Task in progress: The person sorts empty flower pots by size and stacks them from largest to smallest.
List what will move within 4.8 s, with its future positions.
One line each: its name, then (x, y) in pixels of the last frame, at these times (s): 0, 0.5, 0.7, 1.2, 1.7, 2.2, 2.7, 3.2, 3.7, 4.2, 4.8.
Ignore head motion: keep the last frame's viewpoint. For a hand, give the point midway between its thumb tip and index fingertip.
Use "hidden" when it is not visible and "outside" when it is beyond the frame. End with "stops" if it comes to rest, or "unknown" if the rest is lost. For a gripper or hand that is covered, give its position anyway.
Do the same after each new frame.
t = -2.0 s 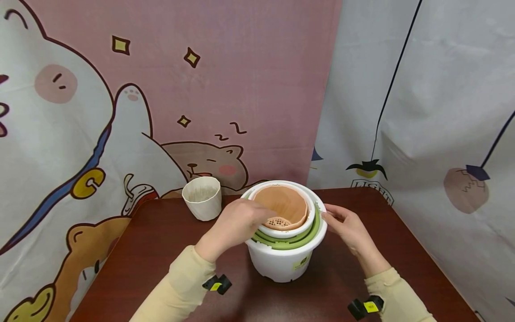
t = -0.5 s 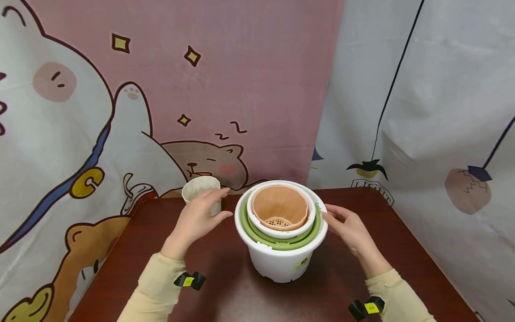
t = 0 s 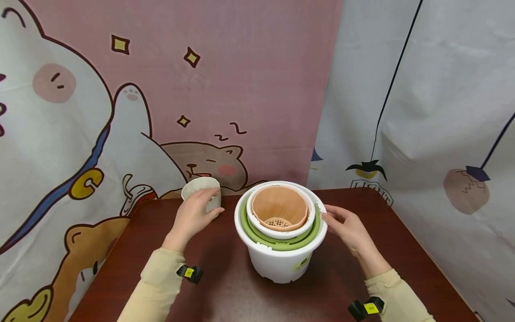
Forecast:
left hand: (227, 200) (223, 196) (221, 195) (218, 198) (219, 202) (217, 204) (214, 206) (214, 209) (215, 210) (213, 206) (216, 199)

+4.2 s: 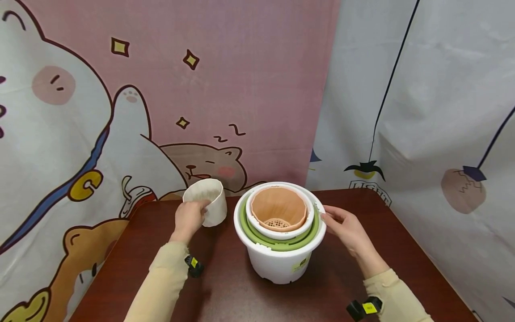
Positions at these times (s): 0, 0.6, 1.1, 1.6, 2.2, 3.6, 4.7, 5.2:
small cream-white flower pot: (206, 202) (209, 192) (211, 182) (215, 172) (221, 165) (247, 160) (274, 176) (275, 185)
left hand: (213, 207) (215, 200) (216, 192) (219, 184) (224, 179) (245, 179) (270, 193) (270, 199)

